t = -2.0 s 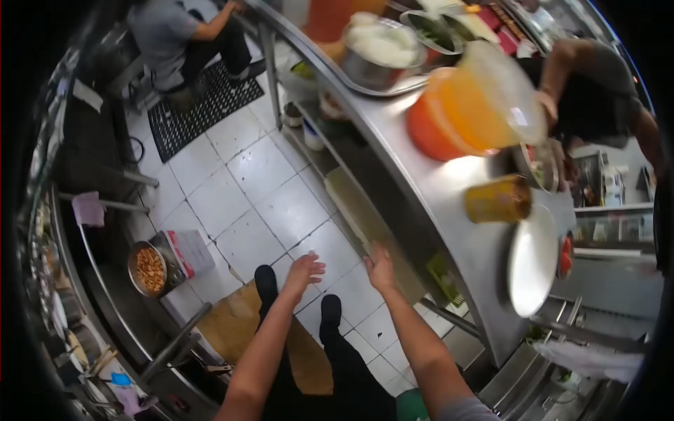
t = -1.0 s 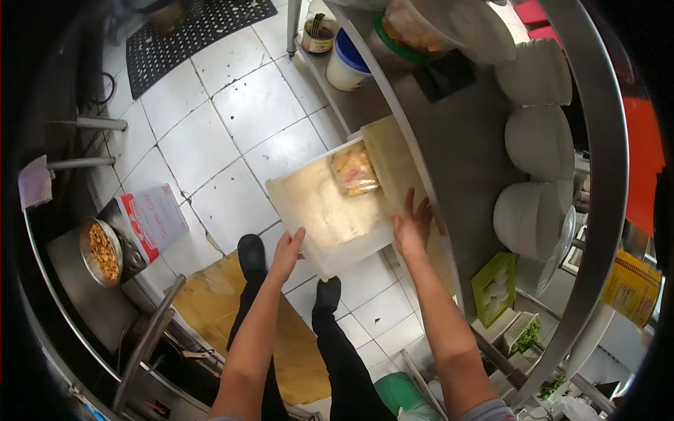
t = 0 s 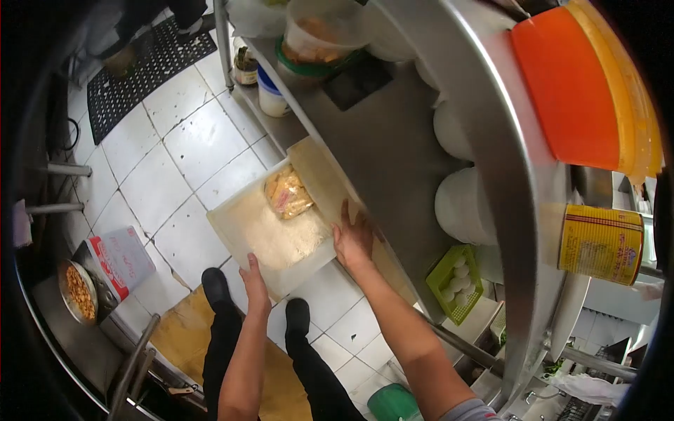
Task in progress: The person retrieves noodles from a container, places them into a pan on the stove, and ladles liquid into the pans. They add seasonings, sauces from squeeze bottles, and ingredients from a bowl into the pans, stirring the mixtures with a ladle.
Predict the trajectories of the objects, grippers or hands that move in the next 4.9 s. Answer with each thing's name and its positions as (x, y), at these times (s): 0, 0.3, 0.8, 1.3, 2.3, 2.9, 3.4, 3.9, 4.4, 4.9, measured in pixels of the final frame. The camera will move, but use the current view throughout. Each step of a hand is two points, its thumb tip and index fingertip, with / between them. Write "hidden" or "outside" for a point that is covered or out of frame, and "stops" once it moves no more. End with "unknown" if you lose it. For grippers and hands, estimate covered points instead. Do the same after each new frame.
translucent plastic bin with noodles and a packet: (272, 226) (291, 210) (322, 198) stops
translucent plastic noodle bin: (390, 276) (390, 276) (390, 276) (350, 292) (363, 315) stops
block of dried rice noodles: hidden hidden hidden hidden (343, 289) (343, 289) (335, 291) (331, 344) (298, 315) (336, 297)
left hand: (252, 255)/(247, 261) (288, 226)/(283, 234) (339, 280)/(339, 281) (336, 307)/(336, 306) (345, 303)/(341, 294) (339, 301)/(335, 293) (351, 314)/(346, 301) (315, 371)/(311, 358) (312, 341)/(303, 326) (341, 327)/(336, 309)
right hand: (333, 225)/(347, 201) (333, 223)/(347, 201) (360, 256)/(366, 235) (374, 296)/(396, 273) (377, 294)/(397, 273) (378, 294)/(397, 272) (378, 295)/(397, 274) (377, 294)/(396, 274) (377, 295)/(394, 275) (388, 295)/(396, 275)

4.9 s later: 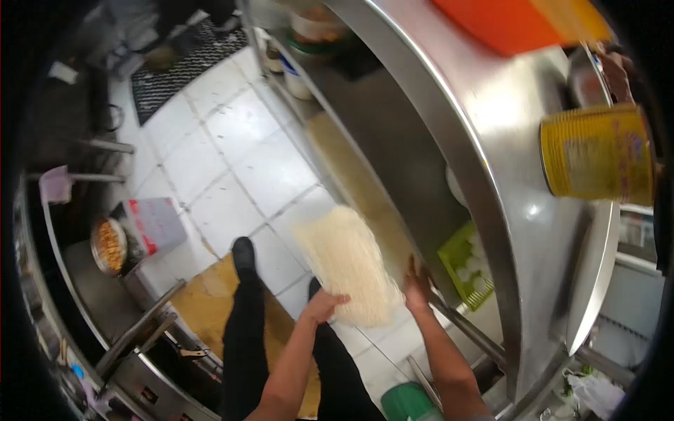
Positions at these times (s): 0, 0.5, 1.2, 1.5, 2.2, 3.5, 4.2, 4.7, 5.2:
block of dried rice noodles: (348, 265) (219, 417) hidden hidden hidden outside outside outside hidden
left hand: (350, 298)/(349, 281) outside/(244, 417) unknown
right hand: (407, 277)/(417, 257) outside/(280, 399) unknown

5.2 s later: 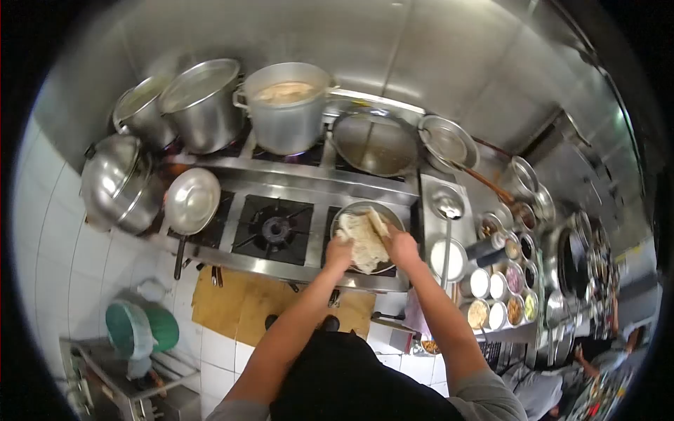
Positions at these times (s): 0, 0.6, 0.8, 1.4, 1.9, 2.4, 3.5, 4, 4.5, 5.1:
block of dried rice noodles: (364, 239) (358, 242) (354, 241) (344, 231) (336, 224) (335, 222) (346, 231) (343, 241) stops
long steel ladle: (448, 234) (448, 234) (457, 235) (462, 244) (406, 264) (362, 274) (405, 269) (392, 265) (389, 262) (381, 257)
left hand: (353, 239)/(352, 239) (348, 246)/(344, 241) (343, 244)/(340, 237) (334, 227)/(331, 218) (330, 217)/(329, 206) (329, 215)/(327, 202) (334, 227)/(333, 219) (334, 236)/(333, 232) stops
right hand: (385, 237)/(389, 223) (371, 268)/(375, 249) (432, 275)/(443, 264) (443, 305)/(456, 292) (394, 317)/(405, 306) (354, 311)/(350, 312) (418, 316)/(413, 321) (405, 307)/(401, 311) (397, 306)/(390, 310) (386, 321)/(392, 321)

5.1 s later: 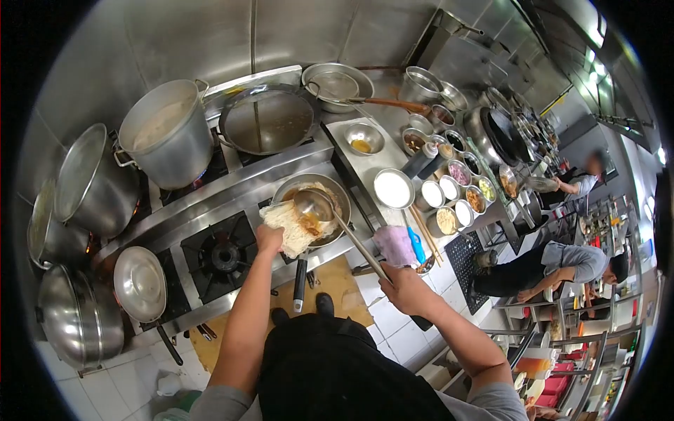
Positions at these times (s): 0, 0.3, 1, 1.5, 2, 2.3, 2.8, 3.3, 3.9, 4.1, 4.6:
block of dried rice noodles: (292, 226) (293, 226) (307, 225) (311, 211) (313, 209) (314, 214) (311, 215) stops
long steel ladle: (345, 229) (342, 231) (354, 207) (369, 173) (362, 162) (361, 188) (356, 197) (342, 207) (354, 224) (352, 200) (80, 157)
left hand: (283, 228)/(278, 228) (284, 227)/(280, 228) (308, 209)/(302, 209) (325, 205)/(317, 204) (337, 207)/(330, 208) (347, 232)/(338, 223) (336, 241)/(330, 232) (270, 314)/(270, 310) (262, 384)/(264, 389) (254, 380)/(258, 385) (173, 361)/(176, 361)
right hand: (383, 280)/(387, 275) (375, 270)/(383, 272) (380, 227)/(392, 230) (403, 192)/(407, 195) (414, 185)/(406, 174) (410, 210)/(402, 197) (402, 228)/(397, 209) (383, 247)/(380, 226) (382, 270)/(382, 252) (377, 263)/(373, 250) (124, 188)/(125, 167)

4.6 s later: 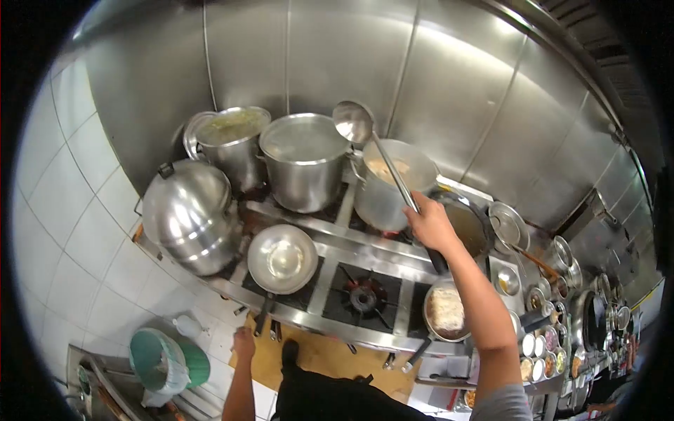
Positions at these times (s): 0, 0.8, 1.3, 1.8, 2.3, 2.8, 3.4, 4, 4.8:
long steel ladle: (381, 153) (323, 119) (304, 149) (294, 135) (295, 204) (310, 145) (299, 143) (302, 152) (309, 145)
silver pan with black handle: (282, 259) (280, 255) (280, 233) (282, 206) (286, 210) (287, 213) (284, 208) (290, 202) (290, 219)
left hand: (249, 327)/(249, 330) (270, 305)/(264, 310) (251, 291)/(243, 294) (246, 262)/(232, 267) (247, 268)/(237, 269) (248, 270)/(236, 272) (248, 265)/(234, 268) (252, 256)/(239, 261) (251, 279)/(239, 281)
right hand: (408, 209)/(410, 195) (341, 160)/(347, 154) (318, 160)/(319, 167) (322, 143)/(316, 153) (319, 242)/(319, 248) (330, 202)/(336, 184) (315, 150)/(315, 153) (341, 166)/(340, 177) (325, 201)/(334, 185)

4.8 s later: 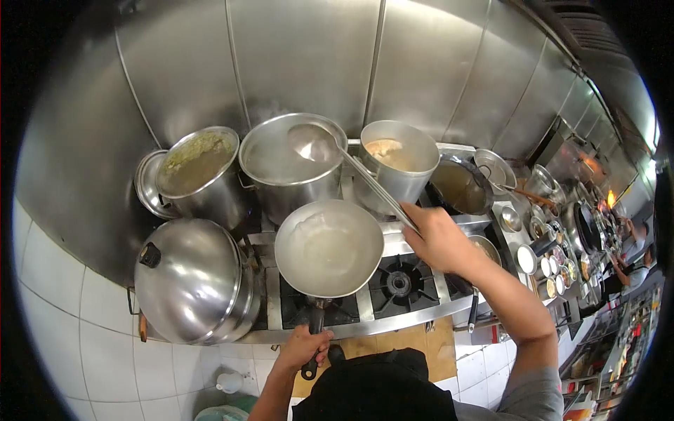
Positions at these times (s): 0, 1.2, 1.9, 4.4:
long steel ladle: (356, 167) (395, 216) (441, 290) (524, 251)
silver pan with black handle: (329, 248) (347, 252) (407, 282) (408, 279)
blue stove lighter: hidden (535, 302) (535, 302) (410, 311)
left hand: (332, 334)/(321, 343) (342, 335)/(334, 339) (403, 342)/(397, 346) (296, 388)/(295, 385)
right hand: (408, 231)/(406, 209) (451, 251)/(442, 253) (468, 340)/(469, 322) (412, 316)/(407, 319)

